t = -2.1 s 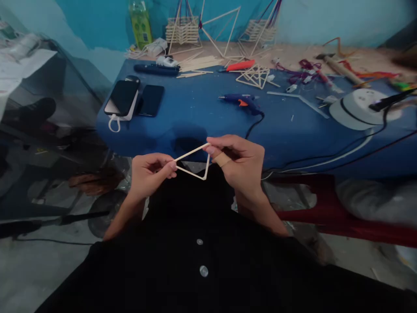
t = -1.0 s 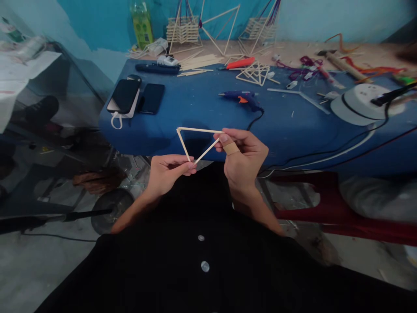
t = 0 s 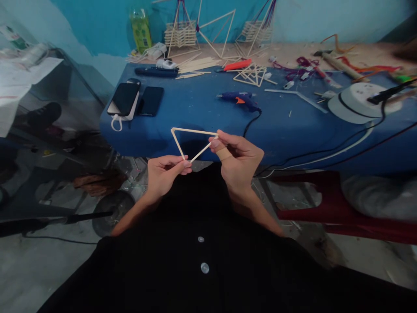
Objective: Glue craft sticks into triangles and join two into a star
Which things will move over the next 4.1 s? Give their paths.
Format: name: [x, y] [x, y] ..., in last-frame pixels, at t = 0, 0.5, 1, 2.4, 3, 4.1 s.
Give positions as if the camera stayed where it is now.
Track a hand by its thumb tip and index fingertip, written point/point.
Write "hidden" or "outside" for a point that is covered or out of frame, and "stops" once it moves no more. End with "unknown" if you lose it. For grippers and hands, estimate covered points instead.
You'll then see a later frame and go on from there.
glued wooden stick triangle: [192, 143] [193, 144] [198, 150] [187, 138] [191, 141] [218, 106]
left hand: [191, 162]/[188, 158] [193, 163]/[189, 161] [179, 143]/[174, 133] [169, 143]/[164, 144] [178, 159]/[171, 147] [177, 132]/[184, 121]
right hand: [210, 140]/[214, 134] [213, 141]/[213, 139] [218, 138]/[220, 134] [207, 151]/[209, 145] [210, 155]/[210, 150] [237, 108]/[232, 108]

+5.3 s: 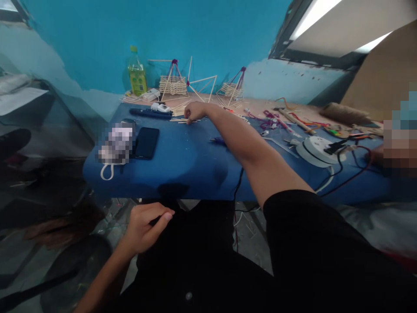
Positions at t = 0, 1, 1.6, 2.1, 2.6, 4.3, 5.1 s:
set of three wooden sticks: [182, 121] [184, 134] [183, 128] [183, 132] [178, 139] [185, 140] [187, 142]
left hand: [170, 212]/[175, 218] [183, 235]/[186, 241] [177, 178]/[181, 179] [192, 140]/[192, 138] [192, 140]/[187, 139] [194, 148]/[193, 143] [192, 149]/[193, 144]
right hand: [187, 123]/[189, 120] [188, 136]/[187, 132] [187, 139]/[189, 140] [189, 145]/[188, 148] [187, 154]/[186, 148] [212, 216]/[212, 209] [174, 207]/[171, 204]

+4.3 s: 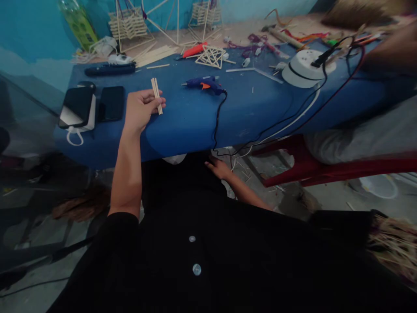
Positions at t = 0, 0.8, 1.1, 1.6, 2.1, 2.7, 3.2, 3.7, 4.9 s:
set of three wooden sticks: [157, 96] [159, 98] [154, 94] [156, 97] [159, 91] [163, 99] [162, 100] [161, 105] [166, 104]
left hand: [163, 98]/[162, 94] [163, 101]/[163, 95] [160, 99]/[160, 93] [163, 95]/[154, 99] [155, 101]/[157, 102] [157, 102]/[159, 107] [148, 107]/[150, 96] [146, 116]/[154, 108] [152, 111]/[151, 109]
right hand: [203, 167]/[203, 162] [164, 166]/[163, 165] [148, 172]/[146, 173] [157, 97]/[156, 100] [168, 96]/[168, 98] [171, 102]/[170, 103] [167, 102]/[166, 102] [162, 112]/[159, 110] [182, 109]/[182, 110]

